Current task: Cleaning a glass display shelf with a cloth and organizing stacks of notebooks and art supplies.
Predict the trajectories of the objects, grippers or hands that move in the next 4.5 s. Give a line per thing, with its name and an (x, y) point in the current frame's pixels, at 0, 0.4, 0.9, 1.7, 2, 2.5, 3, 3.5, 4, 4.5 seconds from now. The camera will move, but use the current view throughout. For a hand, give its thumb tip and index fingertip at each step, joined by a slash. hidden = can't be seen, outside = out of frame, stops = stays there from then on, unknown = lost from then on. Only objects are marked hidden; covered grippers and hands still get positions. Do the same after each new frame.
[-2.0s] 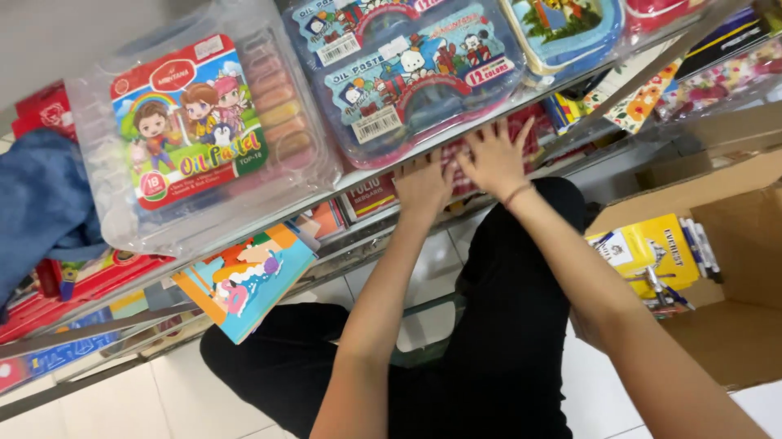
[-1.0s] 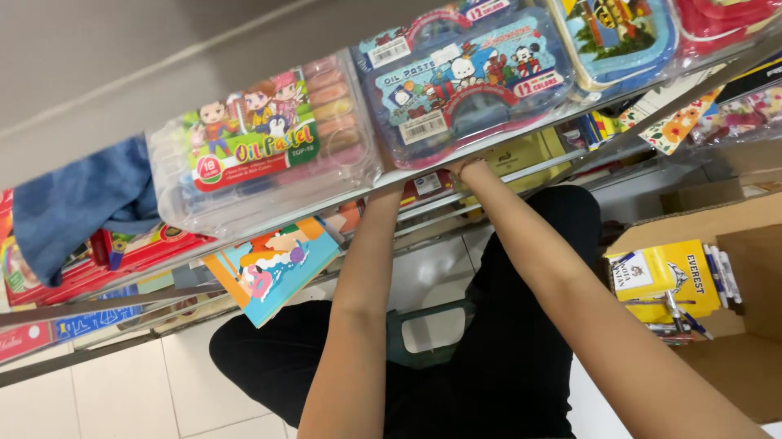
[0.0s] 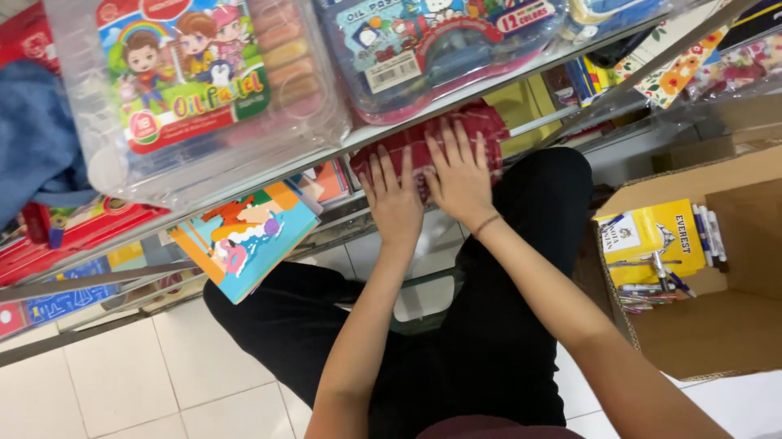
red striped cloth: (430, 149) (519, 110) (488, 126) (433, 178) (432, 263) (146, 70) hidden hidden hidden hidden
stack of Happy Beach notebooks: (241, 234) (241, 234) (241, 234) (241, 234) (241, 234) (241, 234) (241, 234) (253, 215) (252, 208) (272, 240)
left hand: (414, 175)/(405, 145) (501, 140)/(517, 104) (461, 162)/(483, 132) (437, 242)/(441, 197) (431, 319)/(432, 308) (89, 122)/outside unknown
right hand: (429, 170)/(431, 132) (510, 145)/(532, 105) (462, 165)/(497, 127) (455, 198)/(453, 162) (448, 272)/(427, 243) (411, 297)/(385, 279) (381, 271)/(355, 252) (288, 193)/(292, 153) (278, 176)/(286, 148) (305, 186)/(308, 169)

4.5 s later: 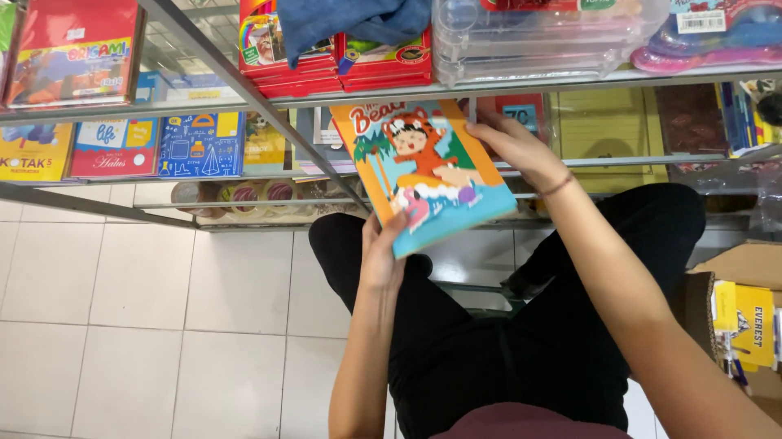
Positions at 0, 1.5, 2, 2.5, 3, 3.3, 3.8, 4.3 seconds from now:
stack of Happy Beach notebooks: (422, 165) (725, 316) (760, 334) (758, 320) (709, 322) (612, 291) (612, 155) (581, 152)
left hand: (402, 214)/(400, 194) (635, 317)/(645, 254) (692, 341)/(687, 255) (680, 338)/(683, 242) (637, 321)/(642, 246) (590, 273)/(595, 249) (591, 197)/(560, 185) (544, 181)/(520, 173)
right hand: (473, 128)/(468, 119) (717, 354)/outside (749, 362)/outside (747, 356)/outside (685, 321)/(760, 310) (649, 305)/(684, 288) (632, 209)/(627, 203) (615, 187)/(600, 192)

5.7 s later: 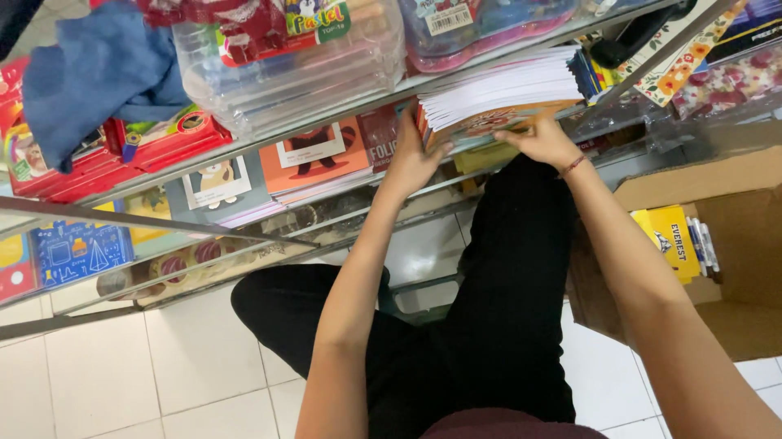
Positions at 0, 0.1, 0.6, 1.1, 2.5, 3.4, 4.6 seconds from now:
stack of Happy Beach notebooks: (499, 104) (500, 105) (494, 99) (466, 114) (428, 114) (416, 109) (420, 118)
left hand: (450, 142)/(417, 100) (463, 136)/(421, 90) (454, 144)/(409, 97) (442, 153)/(417, 133) (417, 178)/(390, 157) (399, 176)/(379, 164) (404, 188)/(386, 167)
right hand: (497, 134)/(500, 118) (498, 131)/(499, 111) (490, 134)/(489, 111) (487, 137)/(485, 111) (438, 94)/(439, 64) (434, 92)/(447, 88) (438, 101)/(440, 91)

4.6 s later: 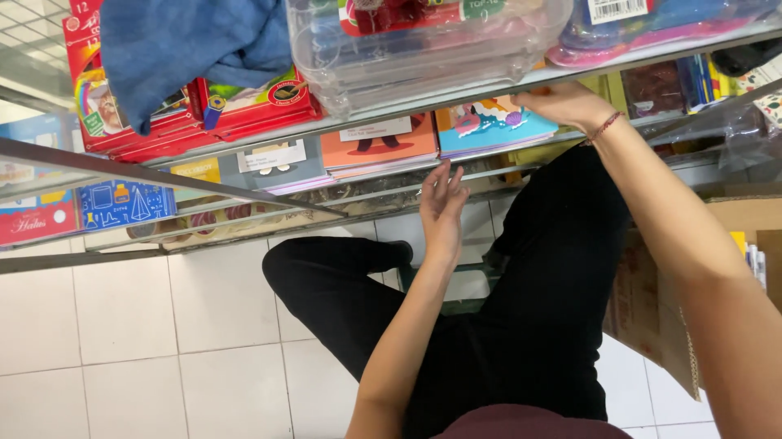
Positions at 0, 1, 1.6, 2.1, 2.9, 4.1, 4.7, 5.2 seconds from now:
stack of Happy Beach notebooks: (494, 119) (502, 100) stops
floral Flower Bloom notebook: (764, 91) (764, 91) outside outside (604, 215) (584, 80) (593, 63) (599, 59)
black handheld tool: (748, 57) (748, 57) (754, 40) hidden hidden hidden hidden hidden
left hand: (462, 192)/(445, 166) (457, 217)/(452, 197) (740, 62)/(736, 18) (724, 59)/(713, 32) (525, 174)/(533, 129) (478, 169)/(499, 119) (486, 168)/(503, 112) (483, 163)/(501, 107)
right hand: (511, 102)/(513, 90) (778, 112)/outside outside/(778, 82) outside (641, 299)/(636, 278) (643, 94)/(644, 82) (635, 94)/(672, 78) (592, 117)/(632, 88)

